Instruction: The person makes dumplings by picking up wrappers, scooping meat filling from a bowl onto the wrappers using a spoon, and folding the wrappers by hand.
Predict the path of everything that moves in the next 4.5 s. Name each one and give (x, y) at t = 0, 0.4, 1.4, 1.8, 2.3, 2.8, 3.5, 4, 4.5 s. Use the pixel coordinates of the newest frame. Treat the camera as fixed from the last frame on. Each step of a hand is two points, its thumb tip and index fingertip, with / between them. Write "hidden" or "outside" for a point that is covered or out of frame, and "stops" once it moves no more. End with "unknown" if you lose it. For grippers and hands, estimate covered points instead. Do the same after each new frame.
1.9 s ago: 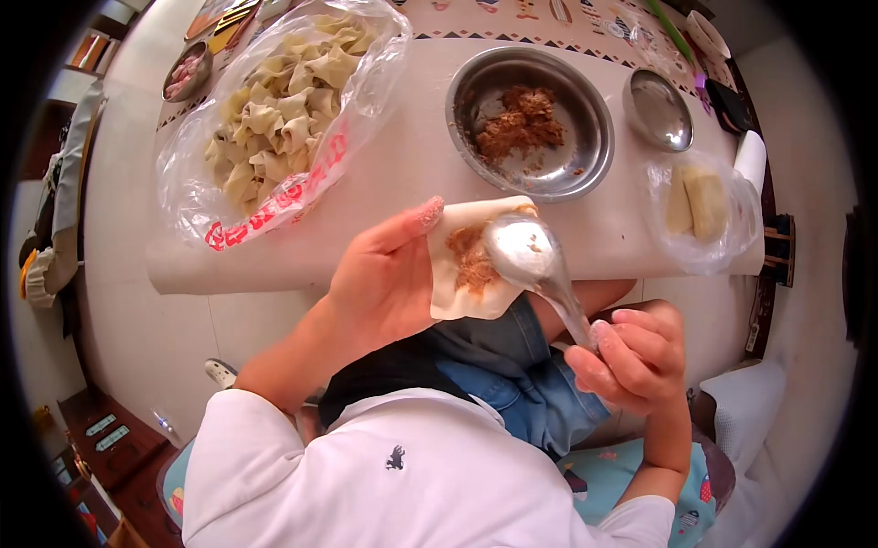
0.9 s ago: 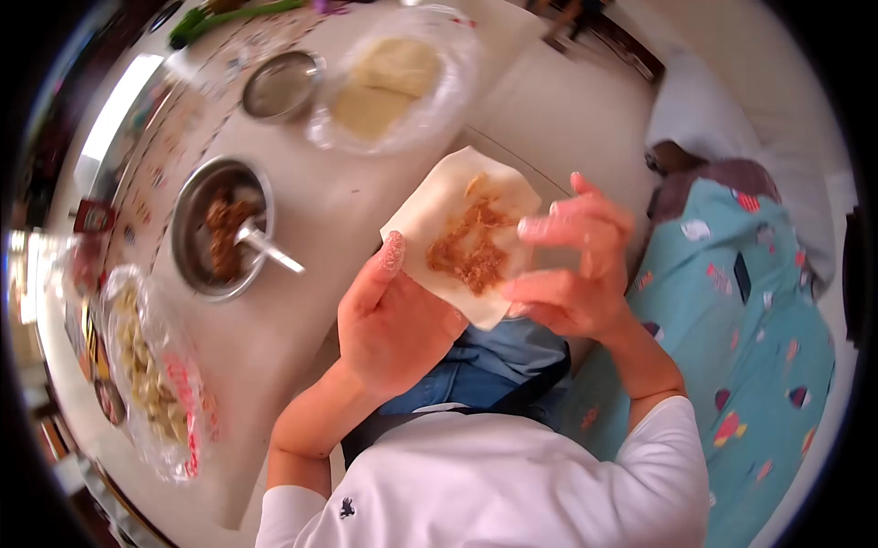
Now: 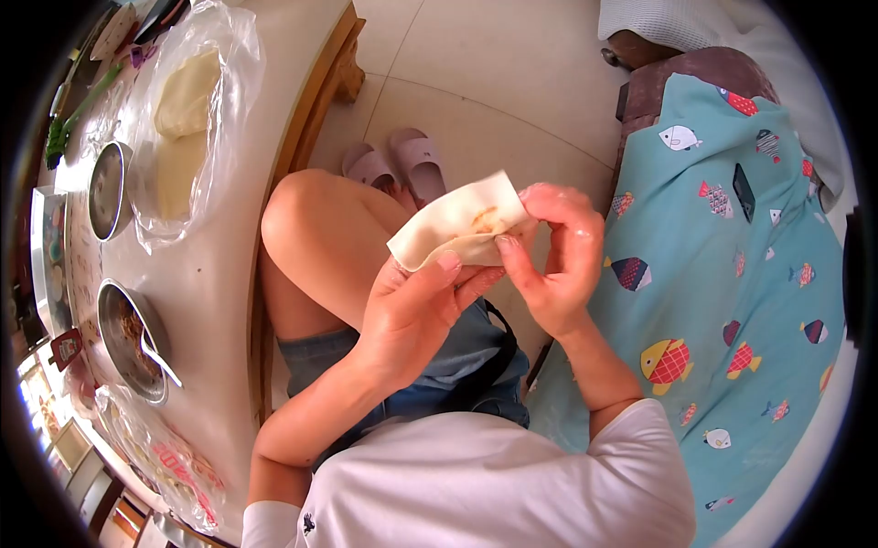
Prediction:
square dumpling wrapper: (461, 226) (431, 257) (452, 263) (439, 316) (148, 449) (150, 445) (156, 466) (175, 482) hidden
left hand: (454, 249)/(474, 207) (441, 282)/(457, 215) (450, 271)/(453, 255) (414, 346)/(406, 303) (153, 470)/(141, 435) (163, 459)/(141, 436) (174, 468)/(143, 451) (188, 484)/(178, 452) (127, 454)/(118, 417)
right hand: (508, 232)/(535, 204) (480, 283)/(473, 296) (479, 314)/(478, 325) (440, 286)/(443, 268) (83, 265)/(88, 230) (149, 460)/(129, 449) (150, 464)/(132, 455) (167, 497)/(147, 473) (114, 299)/(107, 289)

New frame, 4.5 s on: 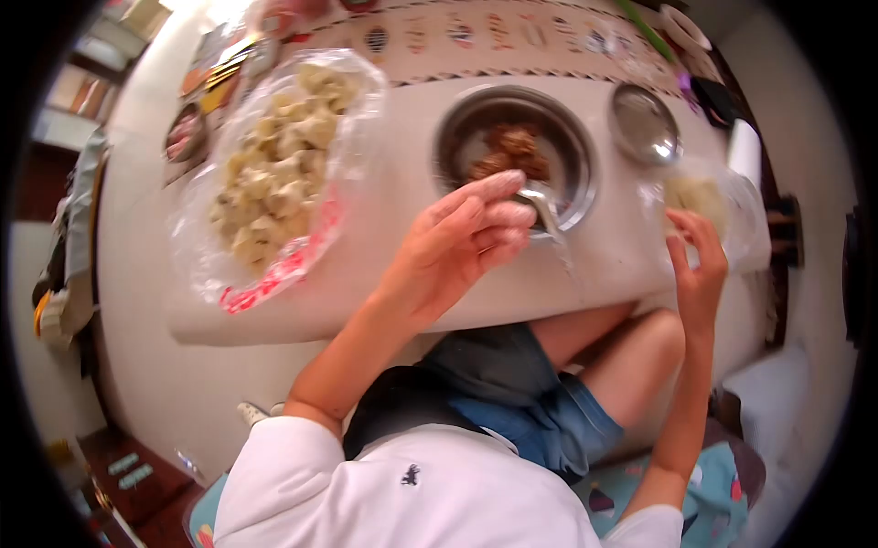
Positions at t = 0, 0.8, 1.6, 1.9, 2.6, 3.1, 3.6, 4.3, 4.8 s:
metal spoon: (551, 229) (551, 229) (551, 229) (551, 229) (551, 229) (543, 193) (530, 213) (567, 309) (593, 185)
square dumpling wrapper: (682, 203) (676, 207) (680, 214) (694, 254) (525, 353) (436, 299) (432, 281) (473, 264) (453, 290)
left hand: (454, 195)/(507, 177) (500, 258)/(527, 236) (519, 277)/(548, 260) (587, 312)/(615, 289) (488, 334)/(527, 328) (389, 276)/(449, 254) (391, 271)/(429, 242) (410, 236)/(477, 218) (391, 264)/(448, 247)
right hand: (670, 230)/(671, 215) (668, 231)/(673, 230) (699, 209)/(689, 215) (746, 228)/(726, 225) (559, 289)/(553, 278) (555, 235)/(548, 209) (561, 241)/(555, 227) (648, 394)/(624, 372) (643, 214)/(627, 202)

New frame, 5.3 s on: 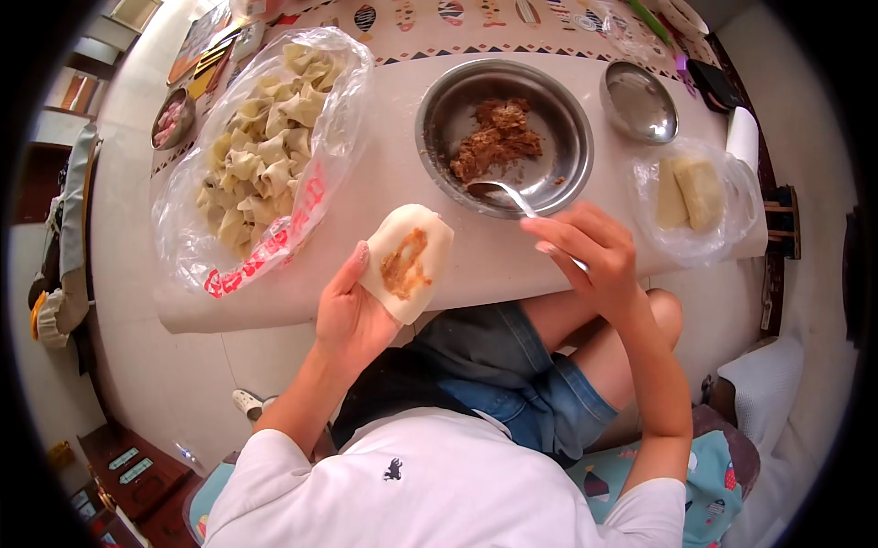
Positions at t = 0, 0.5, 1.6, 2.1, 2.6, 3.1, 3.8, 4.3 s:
metal spoon: (521, 203) (510, 324) (537, 176) (534, 195) stops
square dumpling wrapper: (407, 262) (422, 273) (440, 269) (687, 411) (695, 421) (695, 419) (684, 423) (677, 416)
left hand: (358, 244)/(403, 224) (367, 237)/(423, 228) (380, 243)/(441, 227) (698, 385)/(712, 380) (708, 395)/(706, 407) (699, 395)/(697, 412) (683, 429)/(685, 418) (685, 402)/(682, 405)
right hand: (541, 239)/(534, 219) (539, 368)/(533, 368) (546, 239)/(539, 195) (660, 466)/(700, 392) (666, 451)/(679, 438) (693, 427)/(707, 422) (690, 435)/(685, 438) (665, 438)/(679, 438)

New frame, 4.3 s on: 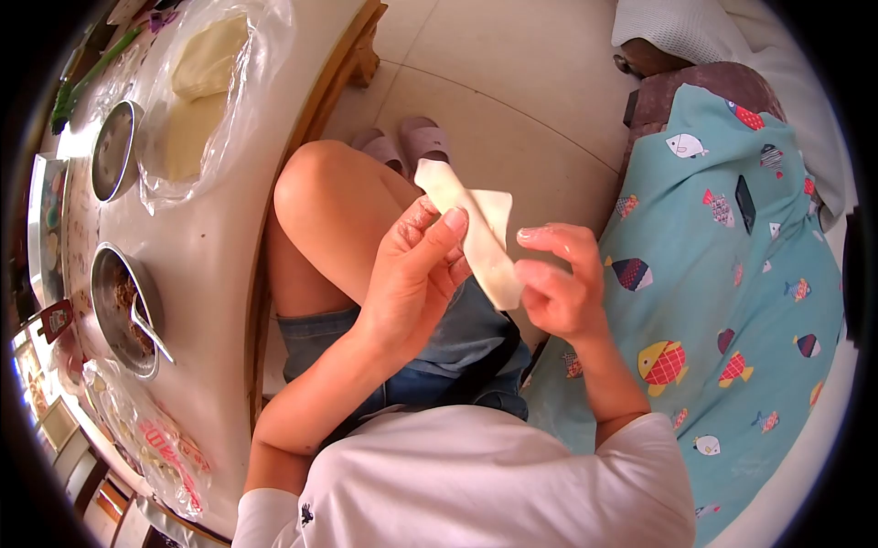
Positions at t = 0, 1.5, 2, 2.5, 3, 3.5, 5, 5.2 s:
square dumpling wrapper: (473, 233) (135, 415) (137, 435) (148, 448) (146, 456) hidden hidden hidden
square dumpling wrapper: hidden hidden hidden hidden hidden (125, 184) (218, 339) (206, 394)
left hand: (449, 210)/(473, 203) (136, 430)/(128, 398) (147, 441)/(132, 418) (153, 450)/(131, 412) (152, 474)/(140, 436) (129, 436)/(119, 395) (148, 421)/(154, 379) (167, 459)/(164, 413)
right hand: (520, 260)/(514, 261) (103, 407)/(80, 376) (134, 437)/(122, 433) (147, 448)/(130, 445) (125, 494)/(105, 456) (133, 186)/(132, 175) (100, 356)/(91, 345) (141, 328)/(115, 346)

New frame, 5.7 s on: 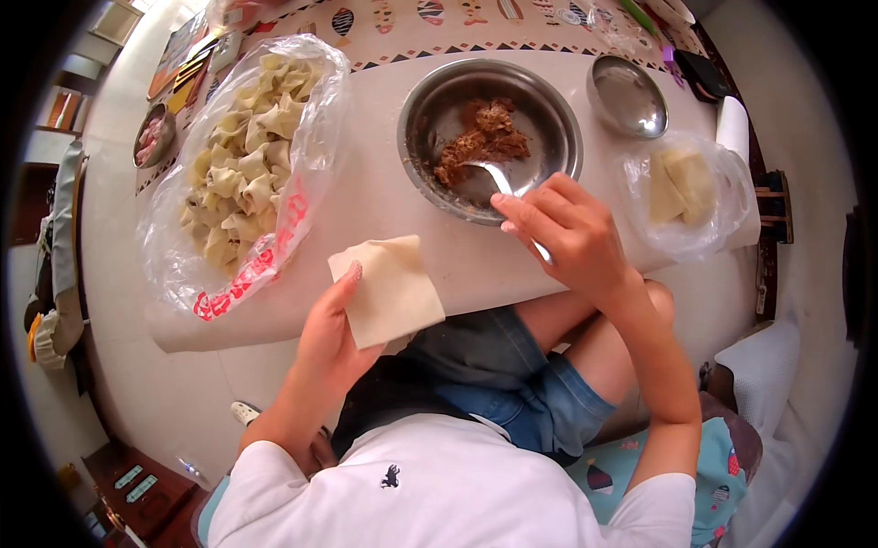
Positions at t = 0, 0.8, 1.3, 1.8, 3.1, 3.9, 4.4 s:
metal spoon: (508, 192) (456, 314) (548, 164) (541, 197) (556, 197) (524, 317) (573, 241)
square dumpling wrapper: (388, 290) (425, 280) (414, 273) (413, 272) (416, 274) (450, 251) (452, 267)
left hand: (356, 266)/(390, 255) (373, 256)/(427, 237) (365, 257)/(416, 238) (366, 259)/(408, 238) (370, 262)/(411, 239) (378, 242)/(446, 217) (383, 254)/(450, 236)
right hand: (515, 224)/(505, 202) (498, 352)/(479, 352) (568, 220)/(565, 189) (557, 239)/(549, 213) (597, 210)/(581, 199) (616, 368)/(577, 345) (619, 342)/(612, 314)

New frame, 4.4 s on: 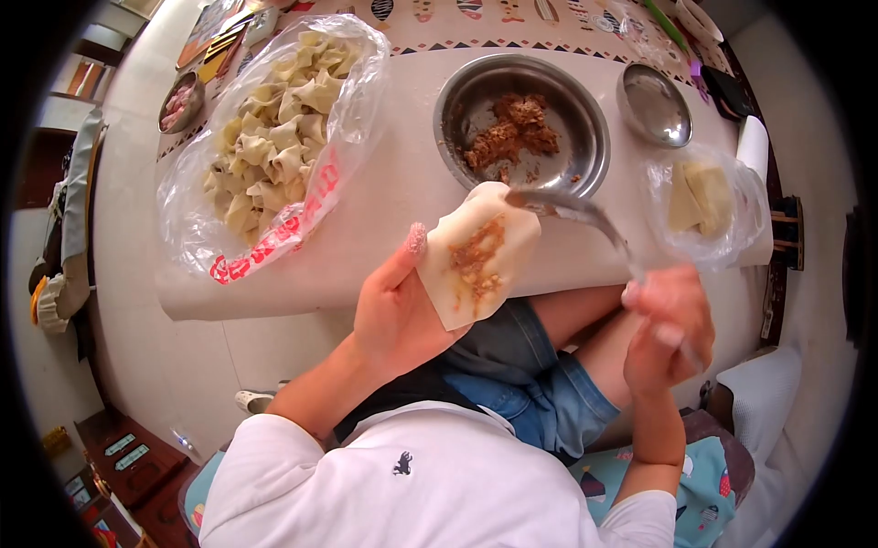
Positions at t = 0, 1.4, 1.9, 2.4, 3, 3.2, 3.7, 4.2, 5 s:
metal spoon: (604, 227) (549, 270) (566, 286) (558, 170) (569, 204) stops
square dumpling wrapper: (475, 253) (454, 262) (470, 252) (458, 251) (703, 415) (717, 411) (714, 400) (700, 405) (702, 411)
left hand: (416, 227)/(483, 216) (408, 235)/(460, 222) (413, 226)/(473, 213) (397, 232)/(457, 214) (715, 385)/(721, 394) (728, 385)/(732, 390) (717, 375)/(723, 392) (704, 400)/(702, 396) (704, 420)/(704, 415)
right hand: (643, 326)/(637, 298) (574, 336)/(565, 324) (630, 348)/(603, 327) (563, 213)/(558, 186) (662, 451)/(696, 437) (670, 448)/(695, 427) (696, 425)/(701, 427) (687, 428)/(699, 431) (700, 432)/(700, 433)

